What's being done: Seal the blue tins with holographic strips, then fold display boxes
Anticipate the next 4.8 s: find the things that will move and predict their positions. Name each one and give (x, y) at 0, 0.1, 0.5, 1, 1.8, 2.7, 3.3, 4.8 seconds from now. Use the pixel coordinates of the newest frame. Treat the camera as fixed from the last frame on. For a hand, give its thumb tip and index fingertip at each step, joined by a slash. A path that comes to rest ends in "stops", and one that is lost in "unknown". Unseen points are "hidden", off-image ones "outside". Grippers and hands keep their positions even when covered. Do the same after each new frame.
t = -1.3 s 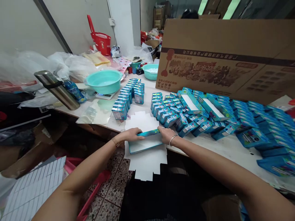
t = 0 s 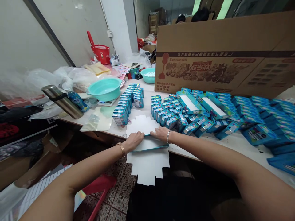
teal display box with white interior: (148, 142) (147, 142) (149, 141) (161, 132) (155, 139) (208, 104) stops
white die-cut cardboard box blank: (147, 155) (147, 155) (147, 155) (147, 155) (147, 155) (147, 147) (146, 150) (147, 146)
left hand: (137, 137)/(140, 138) (135, 136)/(138, 137) (134, 133)/(135, 135) (162, 141)/(164, 129) (164, 151)/(170, 155) (142, 139)/(131, 130) (131, 134)/(125, 127) (131, 117)/(136, 117)

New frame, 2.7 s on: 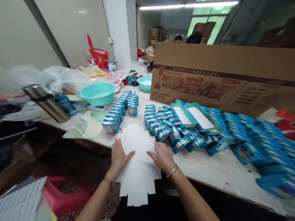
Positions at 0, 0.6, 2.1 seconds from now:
left hand: (132, 151)/(121, 139) (120, 145)/(114, 137) (122, 127)/(127, 126)
right hand: (151, 149)/(153, 141) (149, 145)/(151, 136) (139, 129)/(138, 130)

